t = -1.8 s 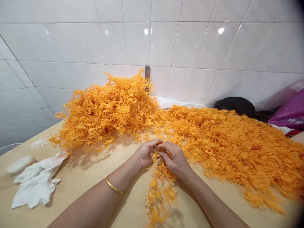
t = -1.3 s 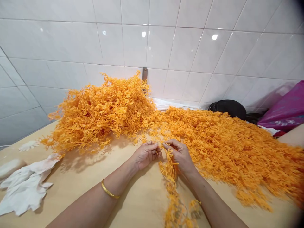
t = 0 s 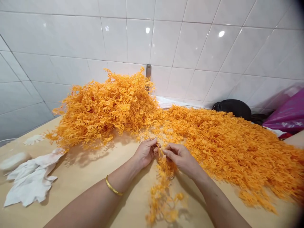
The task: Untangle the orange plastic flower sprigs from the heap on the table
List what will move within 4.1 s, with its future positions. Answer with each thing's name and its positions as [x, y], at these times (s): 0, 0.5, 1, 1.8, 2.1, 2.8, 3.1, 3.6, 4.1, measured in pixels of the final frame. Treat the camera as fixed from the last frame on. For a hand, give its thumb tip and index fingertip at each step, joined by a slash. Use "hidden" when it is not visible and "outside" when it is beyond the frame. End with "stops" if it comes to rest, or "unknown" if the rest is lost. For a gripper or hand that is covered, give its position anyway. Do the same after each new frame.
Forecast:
orange plastic flower sprig: [162, 185] [171, 179] [159, 170] [157, 188] [159, 175] [162, 162] [161, 165] [163, 168] [157, 160]
left hand: [159, 139]/[157, 142] [163, 140]/[164, 146] [167, 148]/[163, 148] [171, 159]/[168, 157] [163, 145]/[163, 147] [156, 137]/[161, 143] [158, 139]/[161, 141] [161, 140]/[159, 143] [154, 136]/[156, 139]
right hand: [162, 151]/[167, 158] [174, 144]/[173, 149] [173, 140]/[172, 144] [190, 134]/[193, 141] [189, 135]/[189, 134] [185, 136]/[186, 146] [177, 140]/[176, 144] [171, 143]/[171, 148] [171, 144]/[168, 147]

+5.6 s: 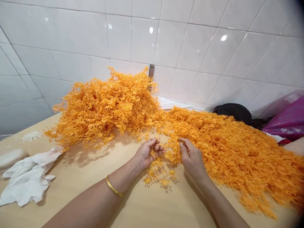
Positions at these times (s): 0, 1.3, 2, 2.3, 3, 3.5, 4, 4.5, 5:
orange plastic flower sprig: [158, 168] [159, 174] [160, 162] [157, 170] [170, 163] [166, 175] [164, 176] [165, 177] [162, 168]
left hand: [157, 139]/[158, 142] [165, 142]/[164, 146] [160, 141]/[162, 142] [160, 140]/[164, 142] [170, 151]/[165, 148] [172, 152]/[168, 153] [168, 149]/[164, 151] [168, 148]/[165, 149] [160, 143]/[158, 143]
right hand: [181, 143]/[177, 143] [184, 139]/[184, 146] [177, 147]/[174, 144] [164, 159]/[157, 152] [176, 145]/[173, 148] [173, 146]/[174, 152] unknown

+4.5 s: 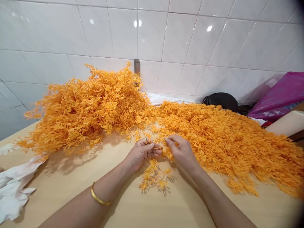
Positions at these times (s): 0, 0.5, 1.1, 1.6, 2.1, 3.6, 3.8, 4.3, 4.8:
orange plastic flower sprig: [154, 172] [152, 164] [151, 166] [161, 170] [155, 169] [157, 167] stops
left hand: [156, 144]/[153, 145] [149, 139]/[147, 140] [154, 141]/[150, 141] [160, 151]/[163, 147] [160, 145]/[157, 148] [159, 150]/[157, 149] [159, 151]/[157, 150] [160, 151]/[158, 154] [160, 148]/[158, 152]
right hand: [169, 140]/[166, 143] [166, 145]/[165, 140] [162, 144]/[162, 147] [163, 141]/[166, 149] [159, 147]/[155, 148] [162, 145]/[160, 149] [159, 148]/[159, 151] [190, 130]/[191, 130] [165, 144]/[162, 142]

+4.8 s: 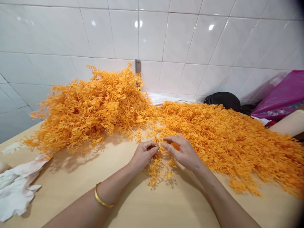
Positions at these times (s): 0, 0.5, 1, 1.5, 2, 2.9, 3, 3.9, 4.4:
orange plastic flower sprig: [159, 167] [157, 168] [156, 168] [156, 170] [158, 173] [162, 175] [161, 175] [155, 171] [153, 171]
left hand: [161, 147]/[159, 151] [163, 149]/[160, 151] [157, 141]/[157, 147] [160, 144]/[158, 146] [161, 145]/[158, 152] [163, 148]/[162, 154] [164, 149]/[162, 156] [158, 142]/[156, 146] [157, 143]/[155, 146]
right hand: [166, 144]/[163, 141] [166, 145]/[162, 141] [172, 136]/[169, 141] [165, 143]/[164, 145] [161, 146]/[163, 148] [161, 144]/[165, 150] [162, 143]/[167, 151] [166, 141]/[164, 140] [193, 127]/[189, 133]

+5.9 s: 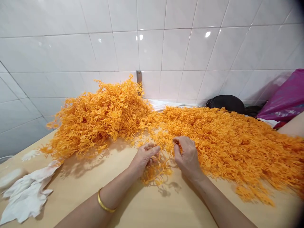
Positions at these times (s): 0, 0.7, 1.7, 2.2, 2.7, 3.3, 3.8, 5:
orange plastic flower sprig: [155, 170] [153, 173] [154, 173] [157, 158] [158, 172] [161, 176] [166, 176] [164, 178]
left hand: [158, 145]/[157, 149] [162, 152]/[160, 154] [160, 150]/[160, 155] [152, 142]/[148, 137] [157, 150]/[160, 156] [155, 149]/[152, 148] [155, 147]/[152, 147] [148, 141]/[146, 146]
right hand: [177, 145]/[172, 143] [174, 146]/[170, 140] [169, 142]/[167, 146] [170, 144]/[166, 144] [166, 147]/[163, 150] [162, 148]/[159, 147] [158, 151]/[157, 154] [169, 144]/[167, 141]

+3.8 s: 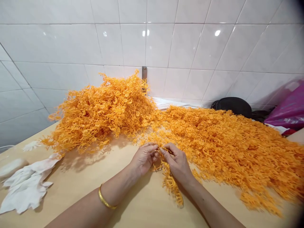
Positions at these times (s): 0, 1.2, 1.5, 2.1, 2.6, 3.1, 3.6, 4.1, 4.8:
orange plastic flower sprig: [169, 177] [167, 179] [169, 183] [165, 182] [169, 182] [175, 184] [174, 182] [174, 182] [170, 179]
left hand: [159, 146]/[155, 146] [151, 140]/[149, 145] [155, 141]/[151, 149] [156, 142]/[150, 151] [159, 145]/[155, 148] [163, 149]/[161, 152] [162, 149]/[156, 151] [163, 151]/[159, 150] [156, 145]/[156, 146]
right hand: [162, 150]/[160, 153] [174, 144]/[171, 140] [158, 154]/[156, 155] [162, 146]/[164, 151] [172, 143]/[172, 143] [167, 146]/[170, 150] [164, 150]/[166, 154] [162, 153]/[163, 150] [160, 152]/[160, 152]

